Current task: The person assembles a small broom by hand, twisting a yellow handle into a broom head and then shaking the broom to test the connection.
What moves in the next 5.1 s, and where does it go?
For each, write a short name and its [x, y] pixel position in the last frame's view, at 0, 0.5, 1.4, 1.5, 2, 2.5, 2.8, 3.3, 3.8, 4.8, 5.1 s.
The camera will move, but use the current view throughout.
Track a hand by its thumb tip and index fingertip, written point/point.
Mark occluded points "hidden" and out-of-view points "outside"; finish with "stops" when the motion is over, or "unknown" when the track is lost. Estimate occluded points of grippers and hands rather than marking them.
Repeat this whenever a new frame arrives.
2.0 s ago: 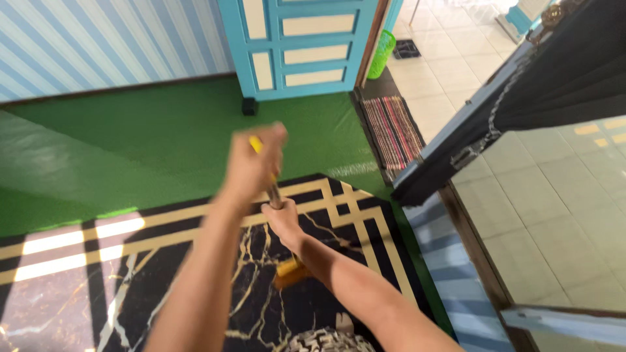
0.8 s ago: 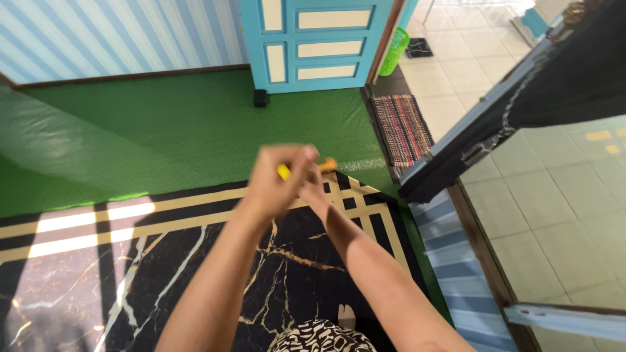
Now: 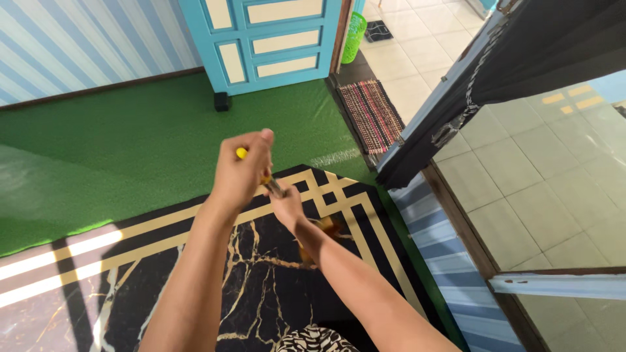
yellow-handled broom: [281, 195] [283, 212] [208, 265] [196, 269] [217, 289] [174, 266] [184, 292] [146, 289] [131, 304] [135, 240] [100, 236]
left hand: [270, 137]/[268, 166] [268, 168]/[267, 207] [195, 271]/[188, 299] [154, 242]/[156, 281] [166, 207]/[164, 243] [133, 250]/[136, 283] [101, 199]/[102, 243] [149, 285]/[144, 307] [57, 208]/[64, 251] [111, 241]/[95, 265] [56, 224]/[48, 262]
right hand: [271, 195]/[270, 195] [269, 207]/[271, 198] [208, 242]/[202, 240] [203, 244]/[201, 241] [217, 282]/[219, 283] [179, 243]/[181, 227] [194, 281]/[193, 282] [194, 256]/[174, 275] [149, 287]/[149, 288] [143, 240]/[141, 236] [135, 218]/[138, 215]

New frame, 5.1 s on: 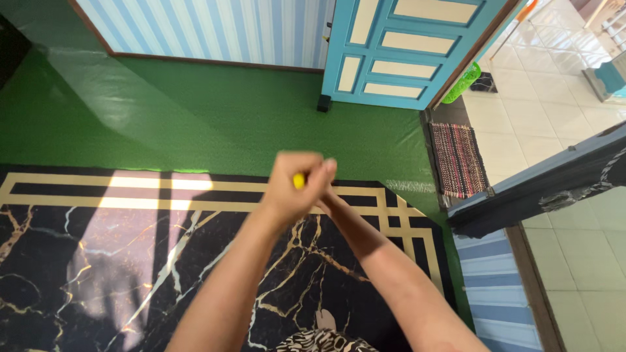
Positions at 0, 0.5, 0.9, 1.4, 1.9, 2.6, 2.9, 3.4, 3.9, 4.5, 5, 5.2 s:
yellow-handled broom: [299, 182] [318, 195] [307, 195] [301, 177] [184, 336] outside outside outside outside outside outside outside
left hand: [333, 163]/[309, 186] [345, 177]/[326, 192] [340, 118]/[321, 144] [310, 174]/[296, 189] [126, 263]/[146, 290] outside outside outside outside outside unknown
right hand: [300, 179]/[297, 177] [303, 182]/[300, 179] [289, 199]/[293, 199] [289, 178]/[289, 180] [177, 336]/[197, 330] outside outside outside outside outside outside outside

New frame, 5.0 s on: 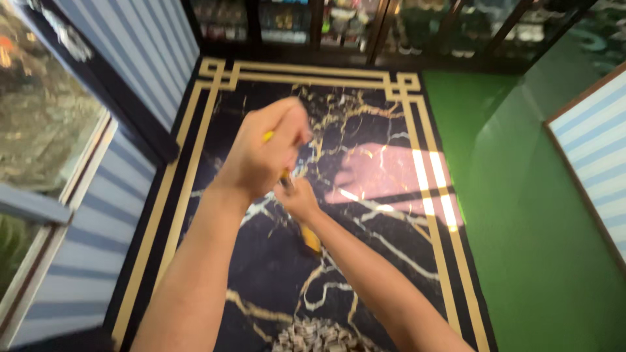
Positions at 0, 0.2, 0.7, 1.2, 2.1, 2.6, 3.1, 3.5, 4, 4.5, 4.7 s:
yellow-handled broom: [289, 188] [268, 193] [310, 207] [225, 166] [262, 132] [305, 147] [278, 97] [282, 116] [302, 120] [252, 91] [287, 100]
left hand: [298, 125]/[299, 148] [339, 160]/[335, 162] [287, 168]/[290, 185] [281, 121]/[280, 125] [260, 75]/[267, 83] [308, 97]/[305, 108] [283, 18]/[284, 37] [317, 77]/[313, 81] [267, 61]/[272, 76] [307, 52]/[306, 53] [284, 50]/[286, 61]
right hand: [278, 193]/[283, 196] [256, 191]/[253, 185] [302, 201]/[306, 205] [223, 172]/[227, 176] [256, 143]/[262, 146] [301, 159]/[299, 155] [269, 110]/[276, 116] [273, 131]/[280, 137] [299, 137]/[305, 142] [259, 100]/[264, 107] [285, 114]/[290, 121]

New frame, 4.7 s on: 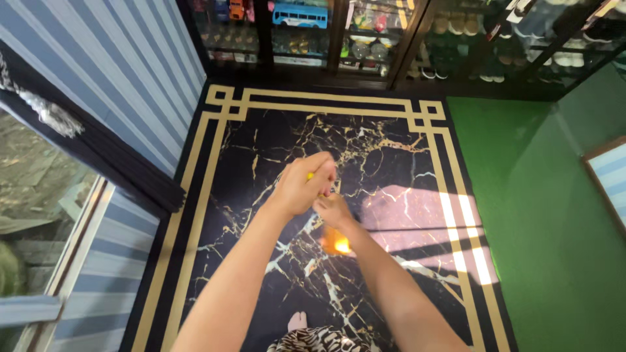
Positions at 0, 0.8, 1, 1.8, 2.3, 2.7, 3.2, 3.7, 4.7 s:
yellow-handled broom: [324, 203] [290, 162] [337, 160] [350, 131] [372, 149] [386, 147] [351, 118] [380, 119] [372, 96]
left hand: [329, 170]/[331, 181] [372, 132]/[361, 135] [377, 137]/[369, 142] [400, 76]/[398, 85] [375, 100]/[376, 112] [365, 88]/[361, 93] [394, 62]/[387, 62] [378, 69]/[374, 67] [401, 43]/[396, 40]
right hand: [315, 200]/[321, 207] [279, 162]/[280, 166] [315, 163]/[308, 160] [321, 137]/[324, 137] [357, 164]/[362, 170] [371, 155]/[373, 161] [333, 119]/[335, 112] [369, 133]/[372, 141] [354, 101]/[355, 104]

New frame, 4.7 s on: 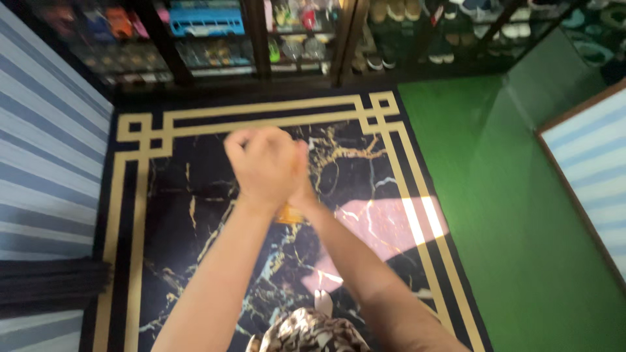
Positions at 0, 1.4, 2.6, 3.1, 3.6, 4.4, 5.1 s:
yellow-handled broom: [287, 196] [304, 212] [374, 225] [391, 244] [399, 237] [427, 237] [439, 249]
left hand: [301, 152]/[291, 155] [251, 164]/[241, 172] [351, 172]/[341, 186] [418, 229]/[407, 234] [400, 194]/[388, 211] [411, 200]/[404, 208] [441, 236]/[436, 240]
right hand: [273, 179]/[277, 179] [294, 205]/[297, 208] [350, 218]/[353, 220] [361, 241]/[360, 238] [363, 229]/[372, 230] [403, 232]/[402, 229] [409, 240]/[408, 243]

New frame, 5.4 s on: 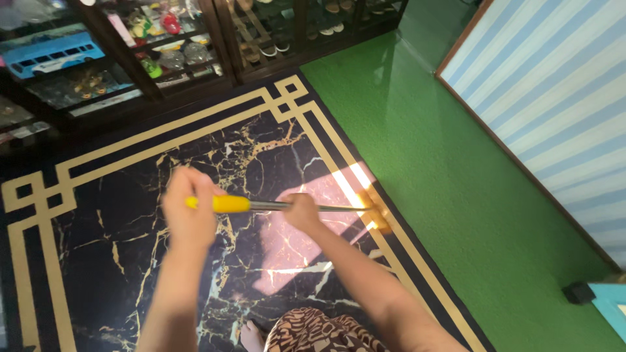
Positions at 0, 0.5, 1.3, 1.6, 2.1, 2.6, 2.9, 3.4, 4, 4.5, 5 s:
yellow-handled broom: [288, 206] [256, 220] [207, 263] [224, 335] outside outside outside outside outside outside outside
left hand: [208, 176]/[209, 185] [261, 207]/[247, 213] [183, 292]/[167, 304] [199, 351]/outside outside outside outside outside outside outside outside
right hand: [282, 207]/[279, 200] [218, 229]/[214, 215] [171, 290]/[173, 287] [222, 307]/[217, 297] [256, 311]/[260, 312] outside/[255, 344] [308, 327]/[313, 327] outside [349, 332]/[351, 330] outside outside

